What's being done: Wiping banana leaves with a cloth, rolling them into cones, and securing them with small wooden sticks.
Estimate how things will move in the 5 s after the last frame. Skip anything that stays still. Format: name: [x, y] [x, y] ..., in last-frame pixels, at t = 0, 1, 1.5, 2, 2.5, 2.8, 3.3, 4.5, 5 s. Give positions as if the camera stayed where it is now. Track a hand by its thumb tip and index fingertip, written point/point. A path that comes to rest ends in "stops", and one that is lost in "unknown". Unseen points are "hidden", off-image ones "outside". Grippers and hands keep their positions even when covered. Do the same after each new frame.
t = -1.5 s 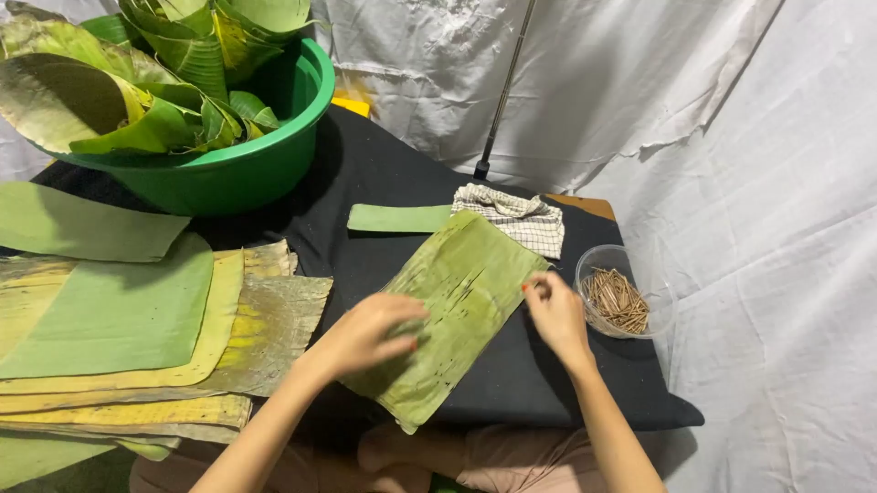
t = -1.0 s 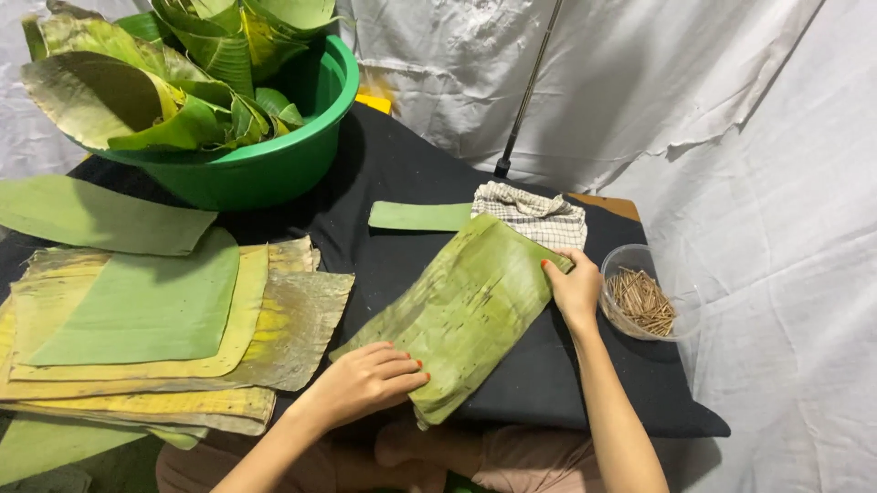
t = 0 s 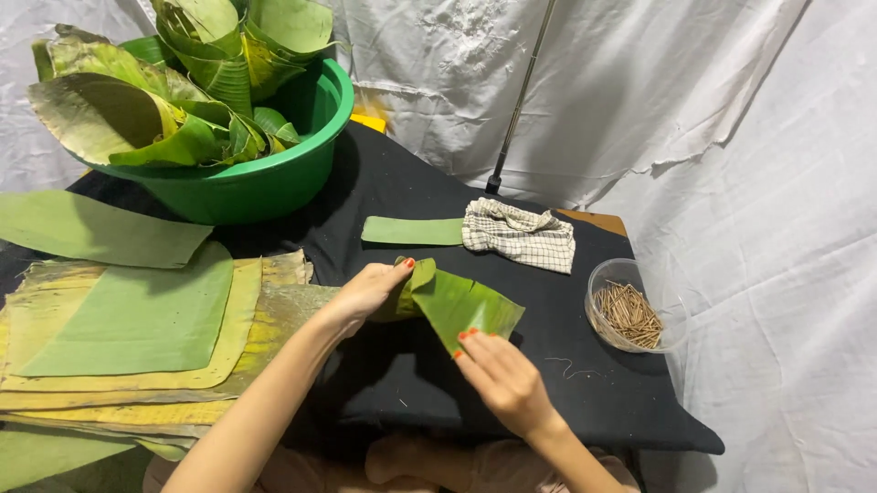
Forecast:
green banana leaf with dark slits: [449, 301] [466, 299] [462, 305] [466, 286] [454, 294] [450, 301] [458, 270] stops
left hand: [411, 258]/[416, 288] [420, 333]/[384, 351] [432, 278]/[428, 286] [415, 250]/[412, 267] [422, 269]/[399, 293] [429, 265]/[431, 281] [404, 278]/[417, 265] [433, 284]/[433, 290] [438, 294]/[431, 286]
right hand: [460, 354]/[453, 352] [554, 251]/[540, 259] [517, 297]/[514, 261] [546, 292]/[522, 260] [426, 353]/[422, 320] [454, 359]/[474, 261] [467, 329]/[479, 268] [457, 314]/[472, 294] [456, 319]/[471, 301]

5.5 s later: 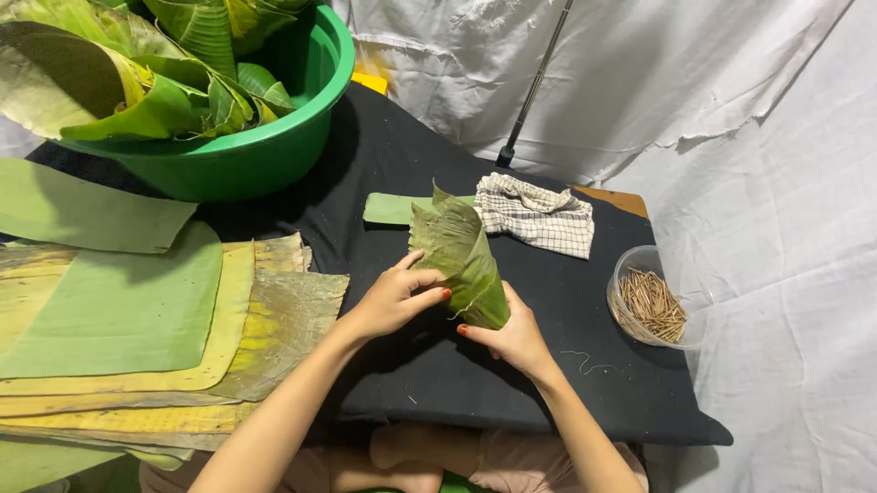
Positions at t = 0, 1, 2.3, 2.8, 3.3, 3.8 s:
green banana leaf with dark slits: [463, 263] [437, 262] [625, 260] [620, 257] [617, 255] [610, 256]
left hand: [443, 289]/[445, 294] [441, 296]/[438, 281] [625, 283]/[621, 274] [623, 281]/[617, 275] [622, 275]/[615, 279] [616, 276]/[609, 276]
right hand: [461, 329]/[477, 292] [496, 310]/[493, 285] [650, 321]/[651, 319] [645, 316]/[648, 318] [657, 310]/[653, 305] [684, 320]/[670, 314]

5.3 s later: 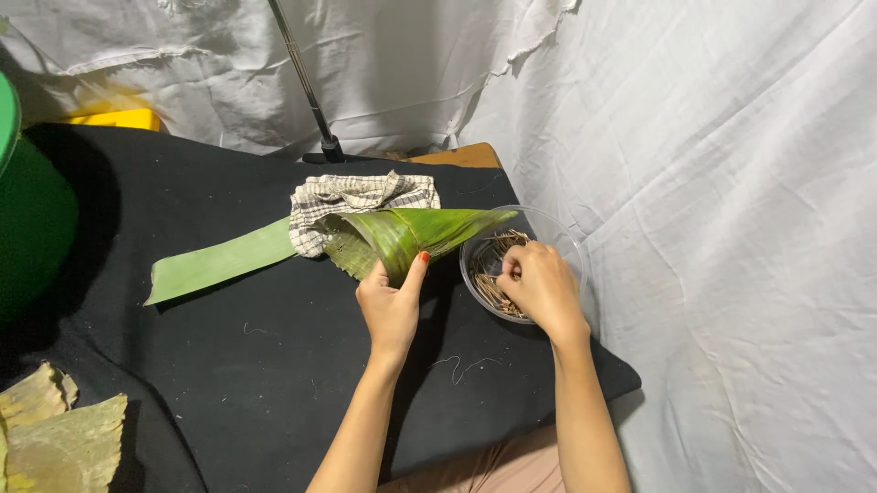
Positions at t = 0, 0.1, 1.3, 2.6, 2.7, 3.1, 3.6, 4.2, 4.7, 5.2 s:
green banana leaf with dark slits: [408, 237] [407, 236] [279, 310] [204, 368] [202, 367] [210, 370] [210, 372] [215, 368] [210, 367] [190, 348]
small wooden stick: hidden [511, 263] [368, 339] [238, 404] [240, 401] [255, 374] [255, 389] [259, 387] [255, 389] hidden
left hand: [422, 258]/[417, 258] [421, 258]/[418, 258] [302, 347]/[293, 347] [247, 399]/[248, 393] [243, 405]/[244, 395] [243, 409]/[241, 395] [243, 408]/[241, 399] [243, 401]/[244, 389] [241, 405]/[239, 389] [204, 372]/[202, 356]
right hand: [508, 276]/[504, 279] [510, 271]/[512, 271] [372, 350]/[387, 342] [250, 402]/[251, 413] [253, 396]/[250, 403] [261, 368]/[257, 367] [260, 384]/[258, 383] [263, 384]/[259, 383] [260, 386]/[258, 383] [267, 391]/[242, 311]

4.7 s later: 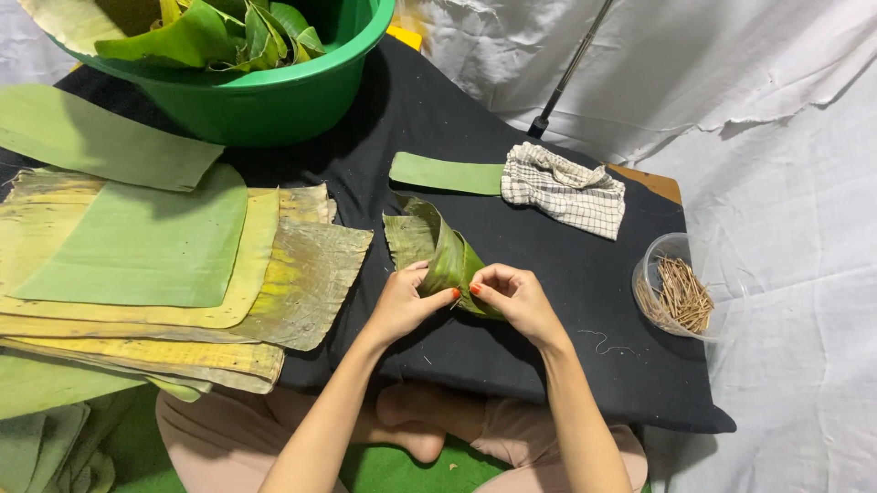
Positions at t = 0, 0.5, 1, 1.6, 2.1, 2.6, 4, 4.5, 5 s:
green banana leaf with dark slits: [443, 257] [453, 235] [472, 217] [465, 219] [460, 241] [455, 251] [459, 260] [459, 269] [470, 270]
left hand: [455, 296]/[453, 284] [465, 256]/[460, 245] [461, 196]/[408, 149] [426, 224]/[426, 201] [389, 175]/[438, 201] [433, 225]/[445, 205] [433, 233]/[450, 219] [434, 236]/[446, 195] [424, 213]/[442, 219]
right hand: [471, 290]/[469, 287] [481, 295]/[495, 228] [481, 276]/[511, 223] [530, 256]/[519, 241] [531, 273]/[531, 247] [531, 274]/[542, 236] [564, 263]/[562, 253] [540, 266]/[542, 257] [542, 273]/[558, 273]

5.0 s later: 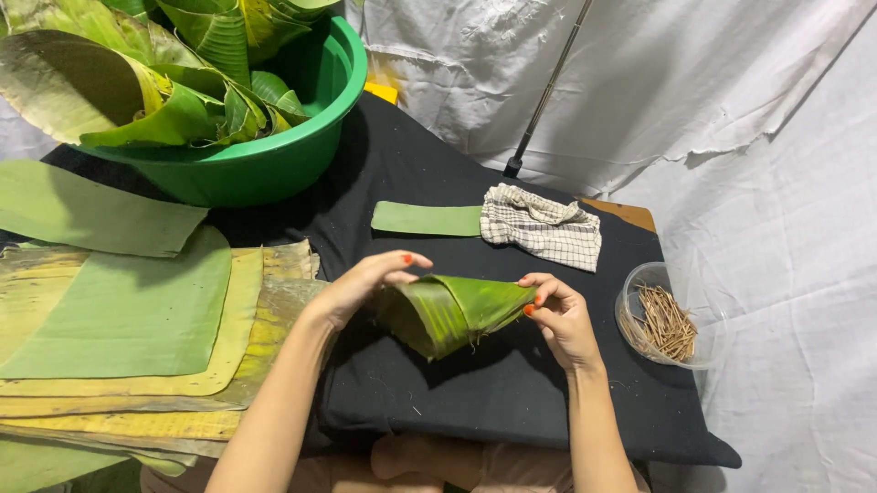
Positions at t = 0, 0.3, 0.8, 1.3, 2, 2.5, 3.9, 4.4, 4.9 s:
green banana leaf with dark slits: [452, 310] [457, 324] [453, 290] [448, 269] [443, 255] [452, 251] [466, 263] [473, 262] [411, 172]
left hand: [403, 257]/[422, 260] [429, 292]/[441, 292] [371, 306]/[416, 274] [430, 273]/[432, 252] [428, 256]/[413, 236] [433, 266]/[424, 250] [455, 311]/[409, 219] [461, 315]/[436, 231] [397, 265]/[370, 171]
right hand: [523, 307]/[539, 306] [527, 306]/[554, 308] [530, 297]/[550, 299] [506, 301]/[503, 309] [504, 304]/[487, 285] [492, 301]/[476, 305] [480, 314]/[479, 274] [487, 314]/[484, 278] [423, 258]/[432, 191]

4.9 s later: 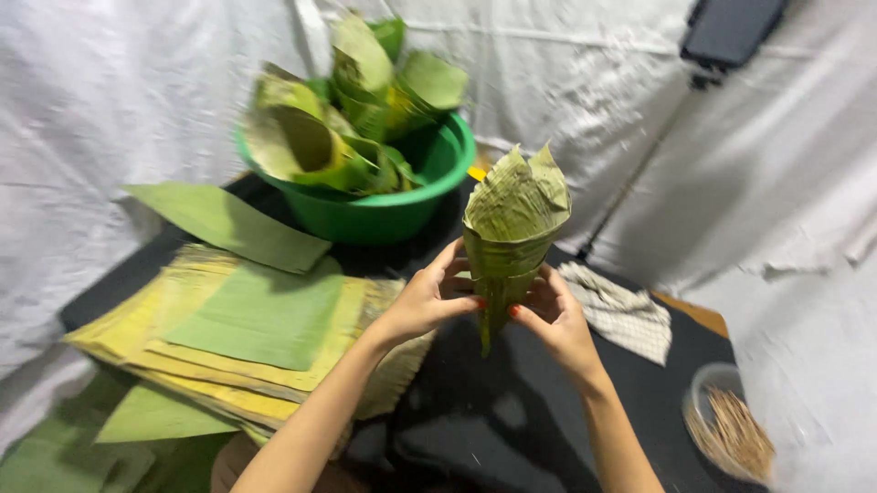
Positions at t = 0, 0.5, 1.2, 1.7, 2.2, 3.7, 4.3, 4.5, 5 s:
green banana leaf with dark slits: [510, 236] [289, 50] [287, 103] [290, 124] stops
yellow banana leaf: [199, 377] [199, 377] [199, 377] [199, 377] [199, 377] [199, 377] [176, 403] [204, 386] [208, 405]
left hand: [486, 308]/[476, 231] [283, 169]/[179, 60] [294, 181]/[288, 164] [299, 210]/[295, 175] [219, 324]/[185, 297] [130, 359]/[108, 333] [111, 365]/[70, 323] [135, 368]/[84, 328] [144, 355]/[135, 355]
right hand: [506, 308]/[522, 254] [337, 160]/[359, 47] [314, 165]/[303, 114] [335, 180]/[321, 139] [359, 343]/[357, 326] [327, 451]/[317, 406] [354, 412]/[337, 399] [366, 378]/[358, 363] [362, 408]/[337, 397]

